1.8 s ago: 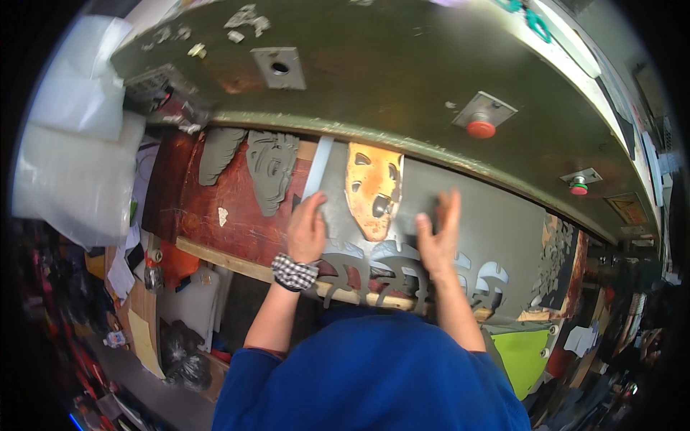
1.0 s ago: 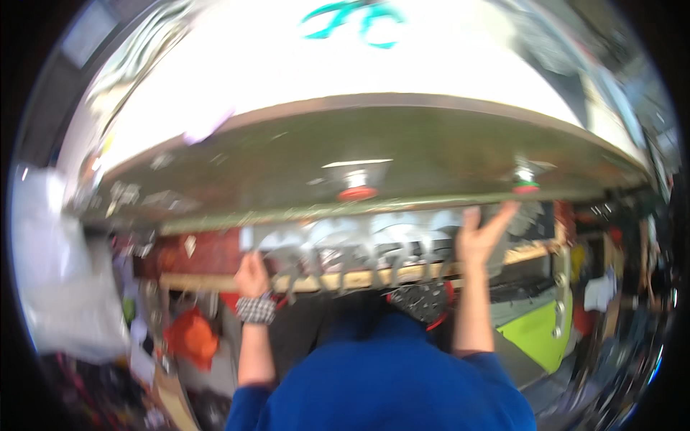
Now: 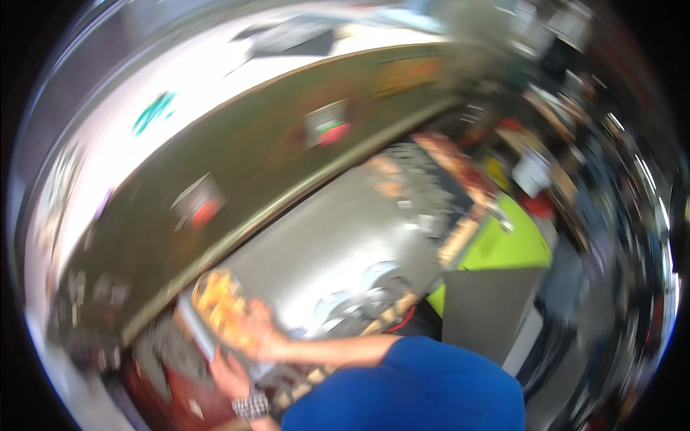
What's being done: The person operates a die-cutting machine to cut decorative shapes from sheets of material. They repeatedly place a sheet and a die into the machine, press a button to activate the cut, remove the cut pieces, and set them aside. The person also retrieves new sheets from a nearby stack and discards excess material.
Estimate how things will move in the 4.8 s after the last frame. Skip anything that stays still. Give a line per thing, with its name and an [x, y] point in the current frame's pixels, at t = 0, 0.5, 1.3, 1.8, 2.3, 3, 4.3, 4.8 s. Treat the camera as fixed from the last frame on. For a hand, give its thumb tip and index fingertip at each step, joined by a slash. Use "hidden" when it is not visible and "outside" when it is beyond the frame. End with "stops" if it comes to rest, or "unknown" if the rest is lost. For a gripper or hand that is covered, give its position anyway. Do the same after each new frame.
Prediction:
yellow cutting die: [224, 310] [250, 301] [276, 277] [257, 251] [257, 256] [259, 263] [357, 247] [311, 256]
gray sheet with cutouts: [313, 269] [313, 269] [313, 269] [281, 272] [278, 267] [313, 295] stops
white cutting board: [194, 329] [194, 329] [194, 329] [168, 302] [172, 300] [199, 330] stops
red wooden sliding table: [178, 393] [178, 393] [178, 393] [163, 349] [158, 343] [197, 402] stops
left hand: [229, 356]/[217, 346] [238, 317]/[235, 320] [234, 376]/[224, 375] [201, 332]/[210, 342] [188, 315]/[195, 324] [214, 369]/[209, 369] [263, 302]/[262, 315] [229, 318]/[219, 308]
right hand: [237, 340]/[227, 307] [282, 329]/[274, 282] [292, 322]/[282, 275] [310, 140]/[352, 116] [367, 178]/[384, 168] [273, 302]/[263, 257] [380, 275]/[386, 246] [334, 291]/[332, 249]

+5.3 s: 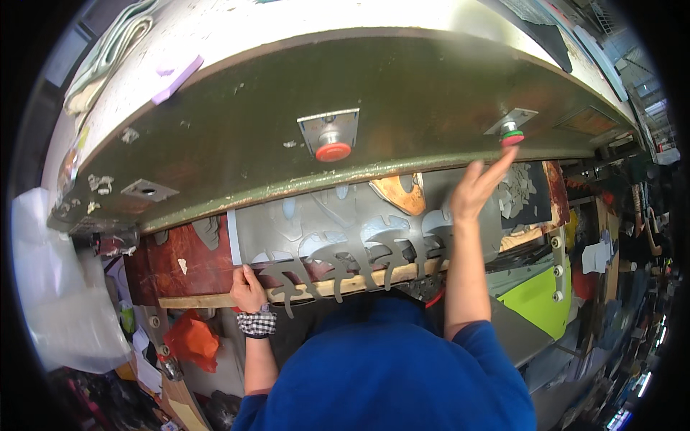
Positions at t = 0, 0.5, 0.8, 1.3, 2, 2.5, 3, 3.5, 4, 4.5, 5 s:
yellow cutting die: [400, 192] [400, 192] [400, 192] [394, 204] [430, 252] [530, 258] [537, 263] [456, 226] [449, 176] stops
gray sheet with cutouts: [356, 232] [351, 219] [360, 199] [351, 214] [370, 254] [370, 254] [370, 254] [370, 254] [355, 224] [348, 218] [365, 224]
white cutting board: [233, 237] [223, 226] [247, 217] [292, 201] [366, 177] [366, 177] [366, 177] [366, 177] [230, 233] [223, 222] [230, 228]
red wooden sliding table: [189, 264] [187, 241] [203, 283] [311, 428] [311, 428] [311, 428] [311, 428] [311, 428] [195, 257] [187, 242] [197, 265]
left hand: [245, 265]/[246, 271] [230, 236]/[233, 247] [226, 234]/[232, 238] [238, 283]/[242, 284] [398, 237]/[397, 244] [371, 254]/[359, 255] [497, 280]/[504, 261] [286, 300]/[276, 288] [232, 258]/[227, 257] [229, 239]/[225, 239] [230, 253]/[235, 265]
right hand: [461, 156]/[506, 146] [455, 162]/[504, 154] [392, 228]/[416, 199] [382, 240]/[408, 208] [432, 285]/[449, 251] [524, 281]/[528, 279] [518, 296]/[533, 293] [444, 262]/[478, 232] [513, 152]/[542, 144] [478, 162]/[524, 150] [485, 213]/[483, 216]

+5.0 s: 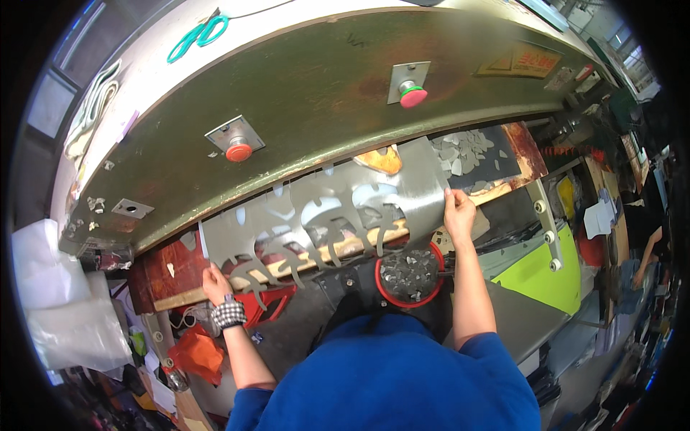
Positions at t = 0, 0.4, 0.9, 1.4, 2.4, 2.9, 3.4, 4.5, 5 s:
yellow cutting die: [379, 161] [382, 186] [427, 219] [517, 220] [522, 243] stops
gray sheet with cutouts: [323, 221] [337, 240] [337, 240] [337, 240] [380, 281] [369, 290] [369, 297] [362, 296] [347, 291]
bunch of gray cut pieces: hidden hidden [402, 233] [289, 188] [384, 270] [245, 127] [336, 281] [290, 295] [168, 280]
white cutting board: [204, 239] [328, 190] stops
red wooden sliding table: [175, 269] [200, 343] stops
left hand: [211, 264]/[218, 275] [199, 293]/[192, 290] [404, 211]/[403, 225] [279, 177]/[297, 182] [395, 320]/[415, 306] [176, 104]/[207, 93] [346, 334]/[363, 315] [299, 345]/[311, 330] [113, 300]/[130, 268]
right hand: [446, 190]/[446, 194] [385, 230]/[403, 185] [439, 248]/[450, 218] [519, 231]/[510, 227] [435, 315]/[426, 311] [413, 323]/[415, 310] [415, 323]/[426, 304] [329, 333]/[324, 335] [322, 342]/[330, 342]

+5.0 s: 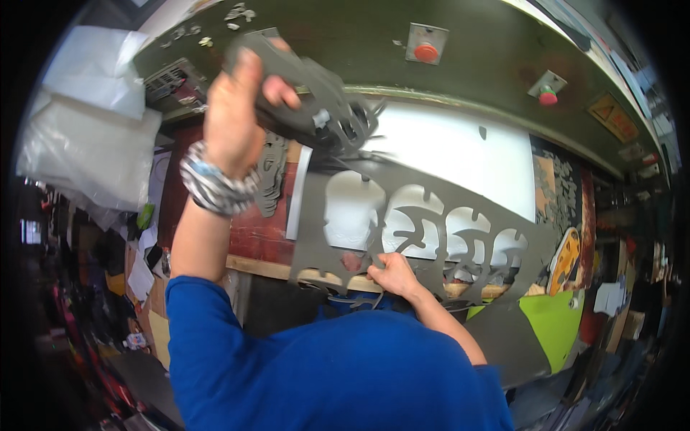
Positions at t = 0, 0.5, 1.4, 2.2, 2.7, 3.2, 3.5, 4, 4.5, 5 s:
gray sheet with cutouts: [415, 232] [419, 225] [443, 250] [431, 220] [277, 266] [281, 405] [327, 409] stops
bunch of gray cut pieces: [307, 97] [189, 91] [263, 155] [263, 155] [263, 155] [263, 155] hidden hidden hidden hidden
left hand: [245, 62]/[284, 57] [144, 58]/[169, 21] [277, 176]/[290, 165] [328, 285]/[325, 280] [206, 412]/[213, 408] outside [421, 417]/[422, 411] [415, 422]/[414, 418] outside/[420, 430] outside
right hand: [370, 271]/[376, 275] [379, 280]/[373, 275] [385, 294]/[379, 286] [521, 240]/[529, 227] [350, 221]/[347, 207] outside outside [339, 429]/[337, 427] [369, 424]/[365, 421] [363, 423]/[359, 418]

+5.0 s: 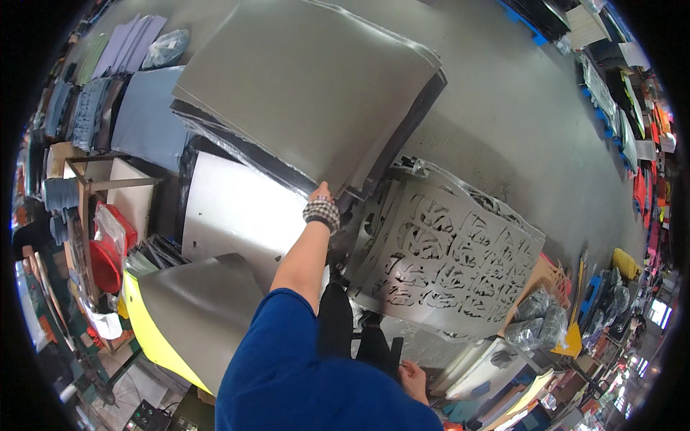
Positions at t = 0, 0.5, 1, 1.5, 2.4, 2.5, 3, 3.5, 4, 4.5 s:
plain gray sheet: [307, 92] [301, 69] [289, 82] [285, 88] [279, 78] [280, 75] [294, 79] [360, 88] [396, 132] [410, 257]
left hand: [322, 182]/[329, 192] [325, 137]/[323, 149] [328, 163]/[334, 190] [218, 110]/[205, 108] [191, 83]/[188, 83] [200, 74]/[196, 68] [221, 53]/[219, 55] [327, 122]/[323, 108] [383, 233]/[381, 222] [421, 387]/[429, 378]
right hand: [398, 368]/[401, 363] [408, 369]/[410, 364] [407, 269]/[407, 263] [307, 119]/[315, 95] [312, 130]/[320, 105] [311, 129]/[319, 105] [310, 128]/[318, 103] [319, 140]/[332, 104] [392, 213]/[417, 181] [503, 297]/[487, 299]

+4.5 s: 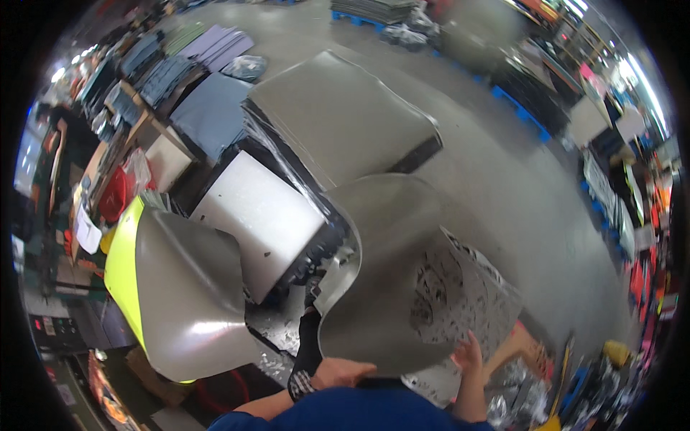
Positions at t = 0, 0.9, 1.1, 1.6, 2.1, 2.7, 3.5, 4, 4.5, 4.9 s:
plain gray sheet: [383, 275] [207, 419] outside outside hidden outside outside outside outside outside
left hand: [362, 375]/[373, 365] outside outside unknown
right hand: [470, 330]/[455, 338] outside outside outside outside [166, 410]/[171, 406] outside outside [136, 405]/[116, 391] [124, 409]/[110, 392]

